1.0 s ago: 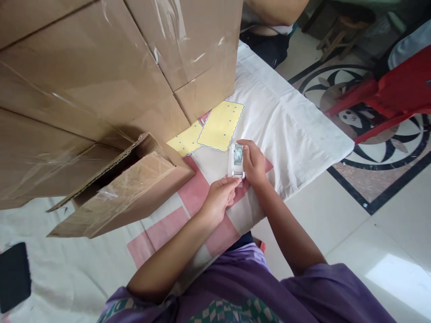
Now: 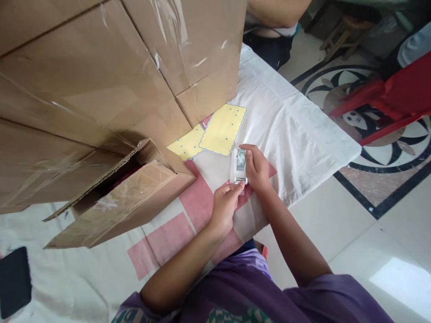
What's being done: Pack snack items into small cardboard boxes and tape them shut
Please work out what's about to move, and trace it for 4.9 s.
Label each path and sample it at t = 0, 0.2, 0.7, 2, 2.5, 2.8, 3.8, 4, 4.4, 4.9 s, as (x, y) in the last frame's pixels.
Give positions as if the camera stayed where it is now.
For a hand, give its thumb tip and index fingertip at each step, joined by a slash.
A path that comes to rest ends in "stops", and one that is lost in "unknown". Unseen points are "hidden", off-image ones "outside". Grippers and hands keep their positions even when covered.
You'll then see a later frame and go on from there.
small taped cardboard box: (125, 197) (125, 197) (125, 197) (125, 197) (125, 197) (125, 197) (125, 197) (127, 199) (126, 196) (140, 186)
strip of clear tape: hidden hidden hidden hidden hidden (236, 191) (134, 269) (86, 286) (62, 227) (103, 205)
left hand: (247, 180)/(235, 197) (246, 178)/(238, 194) (245, 178)/(239, 191) (244, 181)/(240, 196) (243, 182)/(245, 191) (242, 189)/(241, 199) (123, 246)/(129, 235) (71, 232)/(32, 227) (119, 217)/(98, 195) (134, 216)/(94, 193)
right hand: (249, 149)/(238, 148) (249, 149)/(238, 148) (249, 150)/(239, 148) (248, 149)/(239, 148) (249, 150)/(239, 149) (249, 149)/(241, 146) (137, 256)/(138, 266) (96, 273)/(85, 288) (68, 226)/(74, 230) (100, 197)/(108, 202)

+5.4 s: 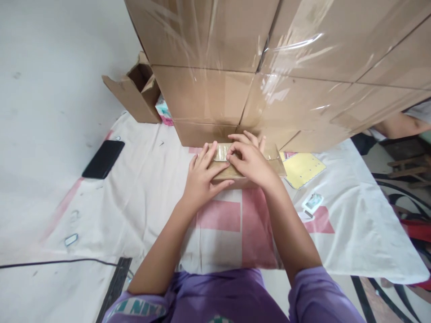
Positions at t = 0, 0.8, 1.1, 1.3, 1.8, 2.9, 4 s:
small taped cardboard box: (240, 165) (247, 164) (248, 163) (248, 162) (251, 161) (248, 163) (233, 168)
small white label sticker: (162, 144) (162, 144) (162, 144) (162, 144) (162, 144) (141, 131) (273, 173)
left hand: (233, 181)/(229, 166) (234, 182)/(230, 167) (233, 181)/(231, 168) (232, 180)/(233, 169) (230, 181)/(233, 170) (143, 129)/(141, 134) (221, 164)/(229, 142)
right hand: (230, 156)/(230, 160) (231, 155)/(232, 153) (231, 154)/(233, 154) (231, 154)/(233, 155) (231, 155)/(231, 157) (233, 154)/(231, 156) (281, 169)/(277, 175)

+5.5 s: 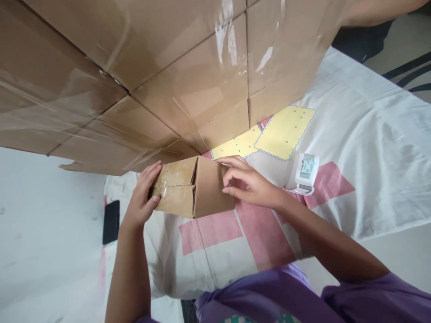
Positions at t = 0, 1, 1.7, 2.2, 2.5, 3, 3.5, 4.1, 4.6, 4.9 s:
small taped cardboard box: (192, 187) (195, 188) (195, 189) (194, 193) (177, 200) (173, 203) (172, 203) (171, 201) (171, 202) (170, 196)
left hand: (159, 197)/(162, 167) (163, 197)/(165, 166) (165, 197)/(167, 166) (162, 197)/(166, 168) (185, 244)/(178, 213) (208, 212)/(185, 223) (208, 211)/(183, 224) (206, 211)/(186, 223) (211, 212)/(185, 220) (207, 212)/(184, 220)
right hand: (222, 191)/(226, 190) (221, 191)/(227, 187) (222, 188)/(233, 178) (220, 196)/(212, 168) (212, 211)/(202, 184) (207, 208)/(201, 188) (210, 206)/(203, 188) (208, 203)/(205, 188) (208, 209)/(199, 183) (206, 208)/(203, 183)

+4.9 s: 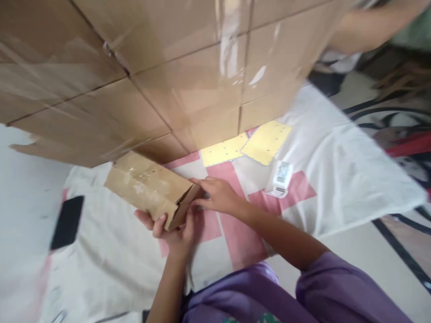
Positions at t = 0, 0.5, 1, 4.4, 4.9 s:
small taped cardboard box: (154, 190) (315, 112) (353, 99) (328, 92) (328, 92)
small cardboard box with torn flaps: (47, 153) hidden hidden (123, 230) (143, 228)
left hand: (191, 210)/(168, 214) (307, 186)/(335, 183) (344, 113)/(351, 101) (67, 244)/(113, 209) unknown
right hand: (191, 205)/(190, 180) (330, 181)/(331, 181) (340, 137)/(359, 130) unknown

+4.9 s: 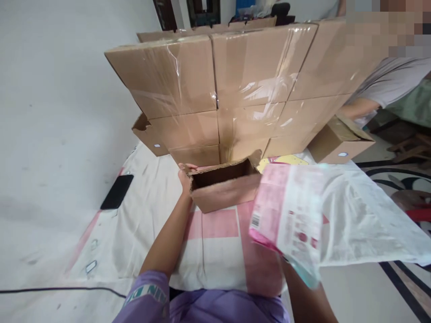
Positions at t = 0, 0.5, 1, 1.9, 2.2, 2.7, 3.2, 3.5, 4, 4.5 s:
small cardboard box with torn flaps: (206, 191) (232, 192) (231, 191) (228, 196) (227, 196) (228, 194) (228, 195) (228, 199) stops
pink and teal soft packet: hidden (310, 143) (211, 167) (213, 191) (213, 194) (216, 192) (214, 193) (214, 193) (228, 195) (228, 195)

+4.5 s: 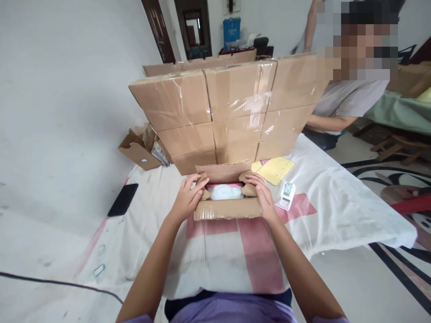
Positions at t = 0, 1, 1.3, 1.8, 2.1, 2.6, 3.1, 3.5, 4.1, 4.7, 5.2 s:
left hand: (200, 190)/(207, 178) (200, 193)/(199, 170) (218, 203)/(216, 183) (217, 199)/(218, 182) (274, 228)/(279, 232) (293, 197)/(288, 199) (293, 193)/(290, 197) (296, 193)/(291, 198) (293, 201)/(290, 209) (295, 201)/(289, 208) (290, 203)/(285, 210)
right hand: (257, 184)/(244, 182) (254, 190)/(253, 173) (252, 189)/(252, 172) (306, 181)/(303, 175) (304, 177)/(298, 179) (298, 178)/(286, 184) stops

